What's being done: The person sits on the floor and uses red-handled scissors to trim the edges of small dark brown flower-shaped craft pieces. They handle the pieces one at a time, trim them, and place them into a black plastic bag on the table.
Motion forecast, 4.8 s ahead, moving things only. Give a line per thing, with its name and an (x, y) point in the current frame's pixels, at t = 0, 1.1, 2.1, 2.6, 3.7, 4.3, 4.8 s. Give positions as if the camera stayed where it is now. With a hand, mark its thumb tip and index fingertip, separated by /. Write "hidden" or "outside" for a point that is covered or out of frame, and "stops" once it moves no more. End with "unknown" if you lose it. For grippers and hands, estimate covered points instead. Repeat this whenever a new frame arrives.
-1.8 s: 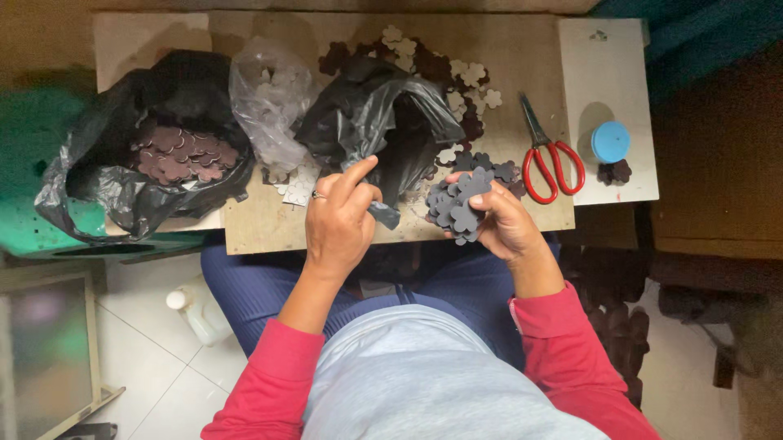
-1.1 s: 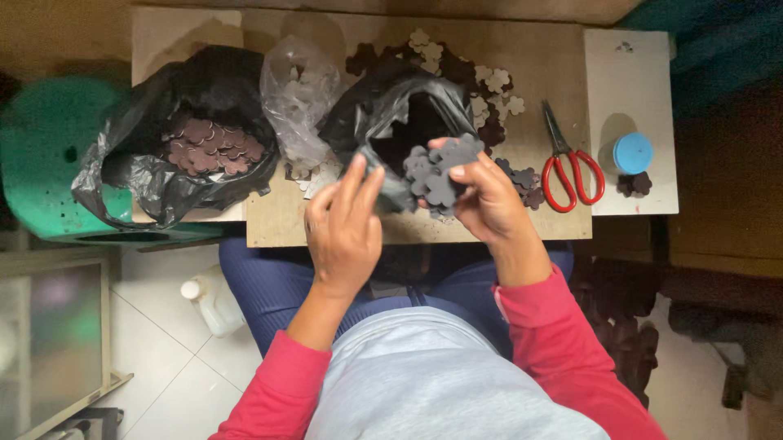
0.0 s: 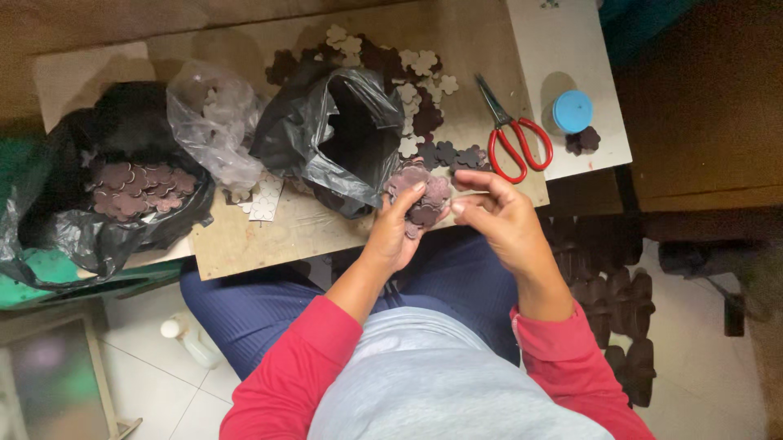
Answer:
handful of brown flower cutouts: (418, 198) (329, 241) (317, 263) (348, 256) (325, 251) (319, 254) (333, 260)
left hand: (418, 186)/(422, 170) (326, 241)/(321, 206) (328, 267)/(315, 228) (367, 268)/(357, 225) (341, 256)/(326, 219) (332, 258)/(315, 222) (323, 260)/(332, 224)
right hand: (457, 210)/(458, 175) (382, 218)/(392, 205) (365, 147)/(376, 118) (364, 246)/(366, 233) (368, 232)/(365, 207) (372, 136)/(380, 111) (364, 258)/(363, 231)

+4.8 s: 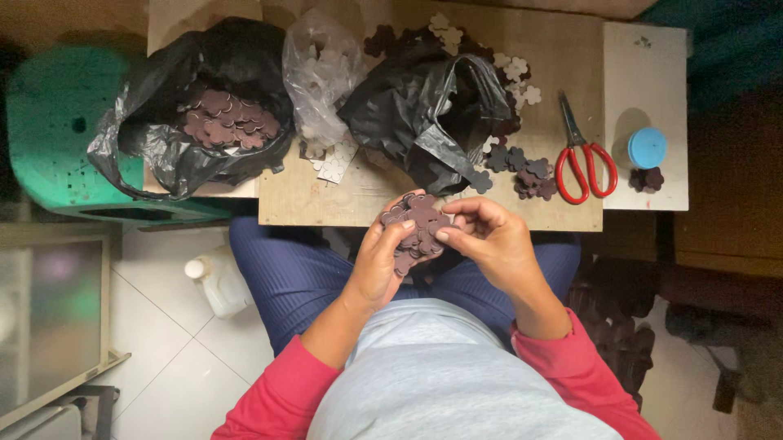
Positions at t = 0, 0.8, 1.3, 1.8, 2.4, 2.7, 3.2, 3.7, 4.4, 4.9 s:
handful of brown flower cutouts: (415, 227) (415, 228) (396, 220) (416, 219) (421, 227) (419, 224) stops
left hand: (408, 224)/(419, 194) (430, 233)/(427, 202) (398, 211)/(400, 182) (402, 209)/(420, 182) (409, 213)/(429, 195) (410, 218)/(425, 192) (426, 221)/(426, 196) (426, 221)/(424, 197) (419, 223)/(429, 198) (433, 223)/(428, 195)
right hand: (442, 233)/(445, 208) (440, 210)/(445, 199) (500, 134)/(512, 121) (440, 226)/(448, 199) (429, 242)/(433, 200) (429, 237)/(437, 201) (457, 226)/(476, 214) (483, 138)/(511, 117) (470, 213)/(475, 197) (451, 229)/(455, 217)

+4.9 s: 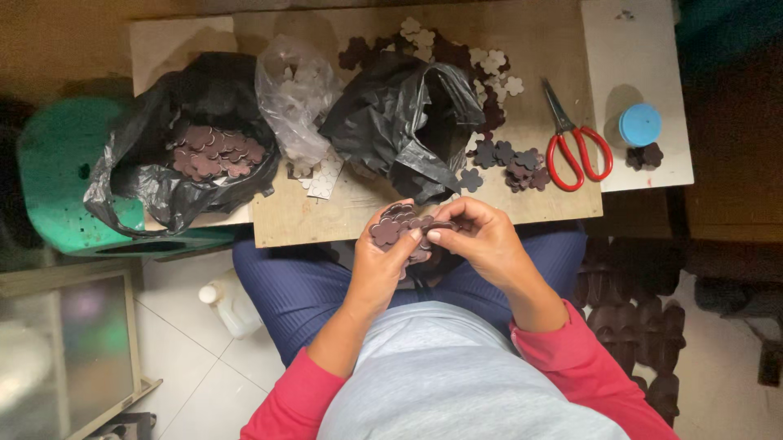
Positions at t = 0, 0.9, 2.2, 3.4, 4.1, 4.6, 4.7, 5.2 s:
handful of brown flower cutouts: (400, 232) (411, 246) (406, 228) (429, 251) (417, 234) (416, 243) (418, 241) (424, 235)
left hand: (417, 231)/(410, 204) (397, 231)/(420, 208) (427, 230)/(417, 205) (436, 239)/(448, 224) (397, 217)/(422, 205) (404, 220)/(425, 212) (395, 219)/(426, 211) (401, 212)/(434, 212)
right hand: (436, 235)/(439, 222) (435, 207)/(438, 197) (467, 229)/(466, 219) (440, 222)/(443, 207) (440, 251)/(452, 237) (486, 142)/(499, 129) (462, 143)/(483, 117) (420, 249)/(432, 229)

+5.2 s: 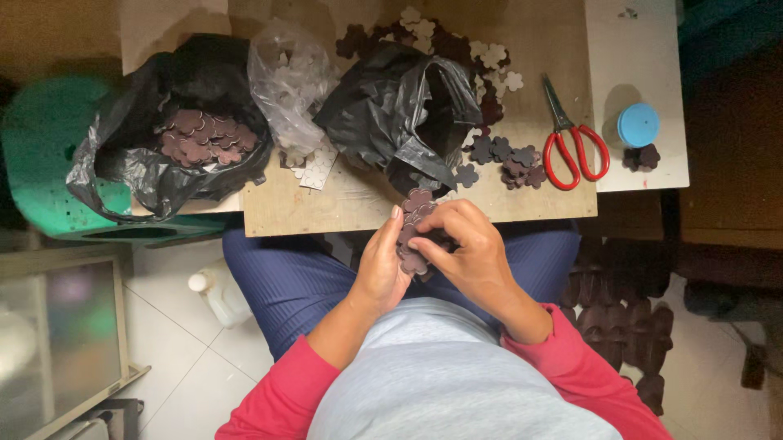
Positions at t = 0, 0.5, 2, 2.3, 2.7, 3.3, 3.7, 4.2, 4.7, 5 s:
handful of brown flower cutouts: (416, 230) (419, 231) (412, 234) (410, 232) (416, 231) (412, 230) (410, 235) (415, 242) (415, 243) (419, 252)
left hand: (393, 205)/(427, 207) (391, 211)/(426, 205) (414, 224)/(420, 209) (400, 213)/(418, 207) (416, 221)/(426, 207) (412, 215)/(422, 203) (394, 213)/(418, 207) (410, 221)/(426, 212) (408, 224)/(424, 206) (417, 230)/(430, 209)
right hand: (411, 244)/(423, 223) (455, 219)/(460, 204) (465, 133)/(471, 114) (433, 212)/(444, 183) (463, 221)/(469, 200) (443, 235)/(444, 221) (495, 156)/(506, 144) (423, 215)/(428, 191) (479, 188)/(478, 186) (434, 227)/(436, 201)

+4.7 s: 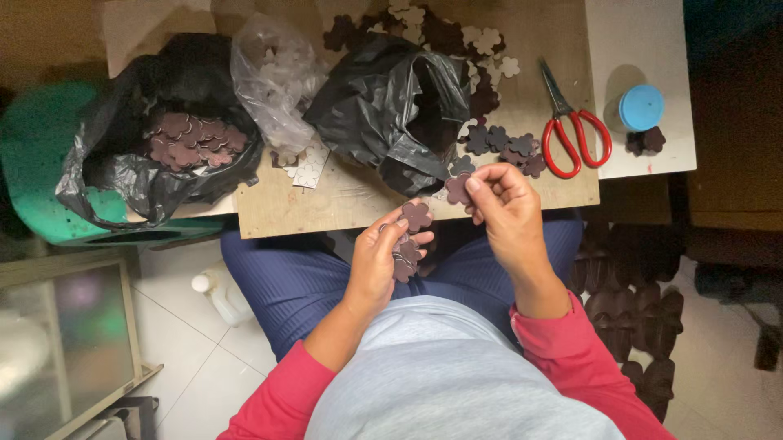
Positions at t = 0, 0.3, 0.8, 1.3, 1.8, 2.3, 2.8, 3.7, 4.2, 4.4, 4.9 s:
handful of brown flower cutouts: (409, 241) (413, 249) (404, 249) (408, 240) (418, 228) (416, 230) (420, 235) (410, 229) (410, 221) (412, 221) (420, 232)
left hand: (401, 221)/(417, 202) (410, 228)/(424, 205) (391, 216)/(418, 199) (386, 212)/(415, 192) (411, 226)/(422, 197) (415, 221)/(423, 211) (429, 227)/(429, 224) (379, 207)/(415, 200) (394, 220)/(412, 186) (407, 218)/(414, 192) (422, 235)/(416, 202)
right hand: (472, 182)/(472, 180) (428, 224)/(428, 197) (463, 178)/(478, 163) (405, 265)/(411, 221) (440, 237)/(445, 224) (455, 227)/(452, 214) (472, 212)/(478, 189) (480, 152)/(483, 138) (424, 229)/(431, 196) (455, 214)/(459, 191) (432, 233)/(431, 222)

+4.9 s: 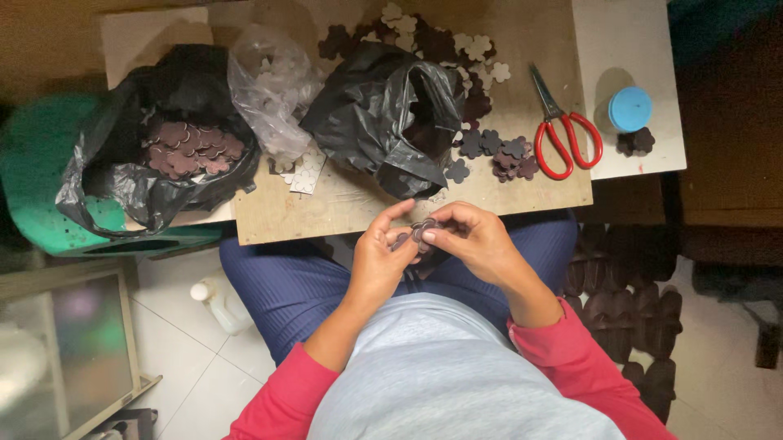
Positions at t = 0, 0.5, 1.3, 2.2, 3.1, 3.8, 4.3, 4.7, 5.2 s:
handful of brown flower cutouts: (416, 235) (432, 118) hidden hidden hidden hidden hidden hidden hidden
small pile of brown flower cutouts: (514, 161) (514, 161) (514, 161) (514, 161) (513, 161) (485, 181) (469, 214) (470, 218) (459, 224)
single dark flower cutout: (456, 171) (456, 171) (420, 230) (445, 217) hidden hidden hidden hidden hidden
single brown flower cutout: hidden hidden hidden hidden hidden (514, 151) (514, 151) (515, 150) (506, 182)
left hand: (418, 237)/(411, 205) (411, 231)/(414, 211) (403, 219)/(419, 212) (428, 227)/(430, 204) (484, 230)/(486, 210) (475, 153)/(501, 154) (467, 201)/(486, 184) (473, 209)/(482, 190) (468, 219)/(473, 198)
right hand: (428, 235)/(427, 224) (446, 127)/(452, 103) (467, 191)/(469, 183) (456, 222)/(458, 211) (506, 181)/(511, 144) (501, 191)/(499, 162) (529, 186)/(534, 173) (511, 157)/(516, 139) (521, 181)/(516, 170)

